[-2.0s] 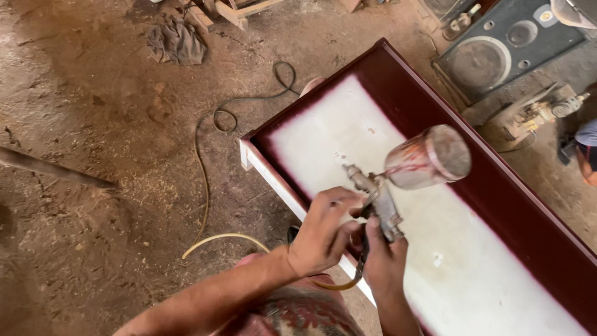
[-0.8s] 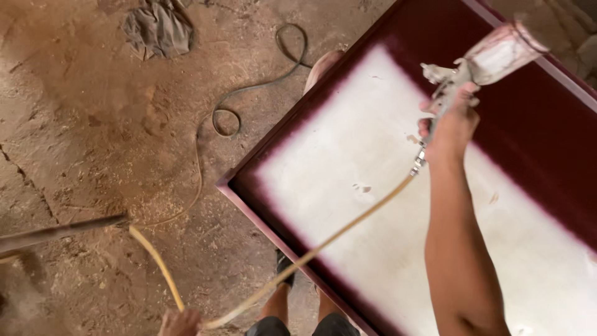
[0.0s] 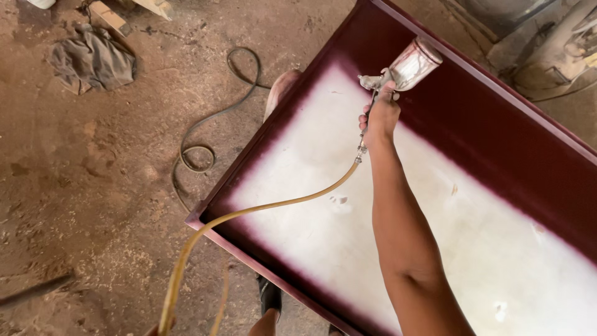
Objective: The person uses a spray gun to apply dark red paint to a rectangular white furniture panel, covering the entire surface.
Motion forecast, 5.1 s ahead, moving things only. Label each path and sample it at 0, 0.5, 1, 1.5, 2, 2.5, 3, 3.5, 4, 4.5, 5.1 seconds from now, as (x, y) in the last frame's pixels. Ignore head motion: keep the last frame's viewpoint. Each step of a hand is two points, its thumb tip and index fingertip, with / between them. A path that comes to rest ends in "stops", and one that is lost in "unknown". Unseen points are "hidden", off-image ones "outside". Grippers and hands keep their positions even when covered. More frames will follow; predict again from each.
metal spray gun with paint cup: (391, 80) (470, 145) (547, 211) (579, 218) (508, 171) outside outside outside outside outside outside
yellow air hose: (233, 216) (287, 237) (350, 264) (351, 249) (310, 241) (393, 293) outside outside outside outside (489, 307)
left hand: (206, 312)/(203, 309) (239, 309)/(236, 306) (310, 320)/(306, 316) (298, 311)/(293, 308) (287, 301)/(281, 299) (351, 323)/(344, 318) outside outside outside outside (444, 329)/(433, 308)
right hand: (396, 82)/(373, 105) (472, 148)/(446, 167) (547, 214)/(517, 227) (571, 219)/(542, 224) (510, 185)/(479, 195) outside/(574, 284) outside outside outside outside outside/(569, 290)

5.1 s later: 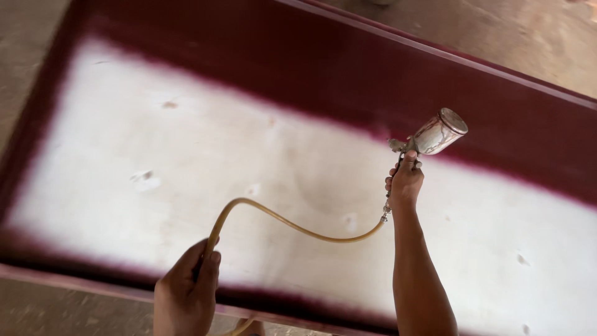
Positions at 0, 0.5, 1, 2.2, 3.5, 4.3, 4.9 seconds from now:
metal spray gun with paint cup: (417, 146) (303, 97) (203, 64) (402, 142) outside (538, 189) (340, 122)
yellow air hose: (272, 214) (152, 207) (61, 217) (308, 226) (504, 267) (404, 237) (215, 223)
left hand: (214, 254)/(211, 239) (106, 273)/(108, 256) outside/(43, 333) (295, 276)/(287, 258) (451, 307)/(438, 288) (359, 284)/(348, 264) (195, 292)/(183, 269)
right hand: (414, 148)/(397, 168) (300, 100)/(292, 125) (196, 61)/(194, 92) (398, 148)/(384, 168) outside (535, 194)/(510, 209) (337, 125)/(328, 149)

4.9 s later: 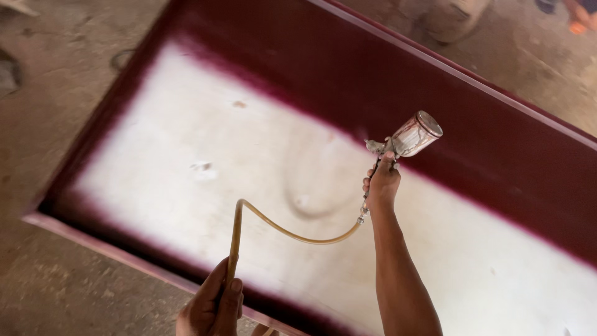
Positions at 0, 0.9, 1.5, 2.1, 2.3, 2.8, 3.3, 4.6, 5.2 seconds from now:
metal spray gun with paint cup: (396, 147) (222, 72) (368, 146) (515, 230) (561, 261) outside outside (461, 161) (294, 77)
yellow air hose: (266, 219) (86, 199) (245, 225) (391, 275) (445, 291) (534, 326) outside (324, 220) (159, 188)
left hand: (238, 281)/(229, 257) (131, 322)/(121, 293) (223, 289)/(219, 265) (368, 325)/(360, 297) (422, 335)/(410, 307) outside outside (285, 282)/(278, 258) (164, 308)/(151, 285)
right hand: (392, 150)/(377, 170) (221, 73)/(216, 98) (364, 152)/(350, 170) (508, 237)/(481, 248) (556, 268)/(523, 275) outside outside (457, 161)/(437, 179) (293, 74)/(281, 101)

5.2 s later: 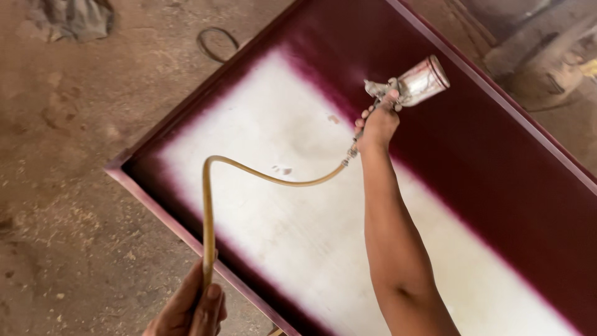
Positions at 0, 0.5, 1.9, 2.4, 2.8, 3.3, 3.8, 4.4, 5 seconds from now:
metal spray gun with paint cup: (399, 91) (346, 86) outside outside outside outside (498, 248) (363, 120) (317, 92)
yellow air hose: (238, 165) (194, 178) outside outside outside outside (360, 258) (219, 169) (180, 168)
left hand: (215, 290)/(205, 261) (187, 310)/(179, 272) outside outside outside outside (303, 291)/(301, 262) (190, 260)/(184, 232) (165, 271)/(162, 239)
right hand: (399, 89)/(374, 112) (342, 86)/(325, 110) outside outside outside outside (494, 250)/(467, 259) (360, 121)/(337, 136) (312, 95)/(299, 112)

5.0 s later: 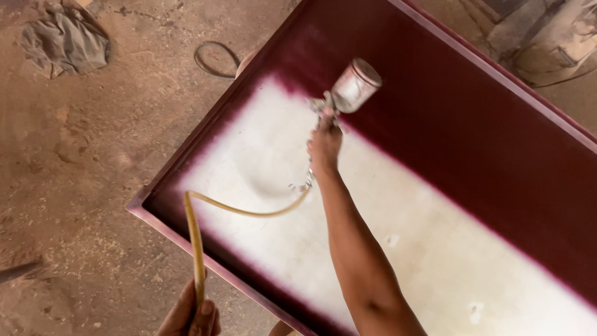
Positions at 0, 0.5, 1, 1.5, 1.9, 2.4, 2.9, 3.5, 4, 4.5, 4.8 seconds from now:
metal spray gun with paint cup: (336, 103) (444, 173) (380, 109) (380, 98) (464, 149) (425, 72) (423, 88) (359, 9) (319, 73) (387, 30) (365, 57)
yellow air hose: (210, 202) (299, 223) (237, 179) (248, 175) (309, 181) (299, 158) (306, 179) (284, 149) (282, 188) (298, 155) (274, 174)
left hand: (212, 308)/(204, 275) (265, 285)/(259, 255) (218, 290)/(213, 262) (239, 275)/(232, 242) (283, 264)/(277, 235) (280, 253)/(273, 225) (280, 254)/(271, 231) (266, 244)/(257, 232) (259, 250)/(250, 234) (272, 242)/(264, 227) unknown
right hand: (331, 108)/(319, 125) (435, 179)/(417, 191) (375, 114)/(355, 134) (373, 104)/(356, 123) (451, 143)/(433, 149) (420, 76)/(399, 97) (421, 102)/(405, 119) (350, 20)/(357, 30) (326, 86)/(327, 103) (374, 43)/(377, 55) (355, 65)/(355, 84)

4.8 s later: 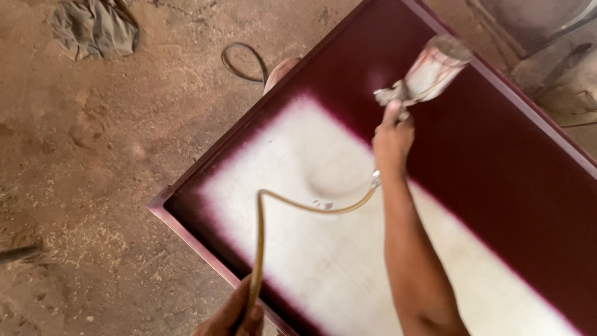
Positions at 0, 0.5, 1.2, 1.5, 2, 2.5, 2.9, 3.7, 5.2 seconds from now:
metal spray gun with paint cup: (407, 91) (387, 136) (560, 298) outside outside outside outside outside (539, 302)
yellow air hose: (298, 207) (256, 231) (392, 326) outside outside outside outside outside outside
right hand: (396, 99)/(391, 116) (383, 143)/(364, 159) (555, 304)/(518, 304) outside outside outside outside outside (535, 305)/(502, 302)

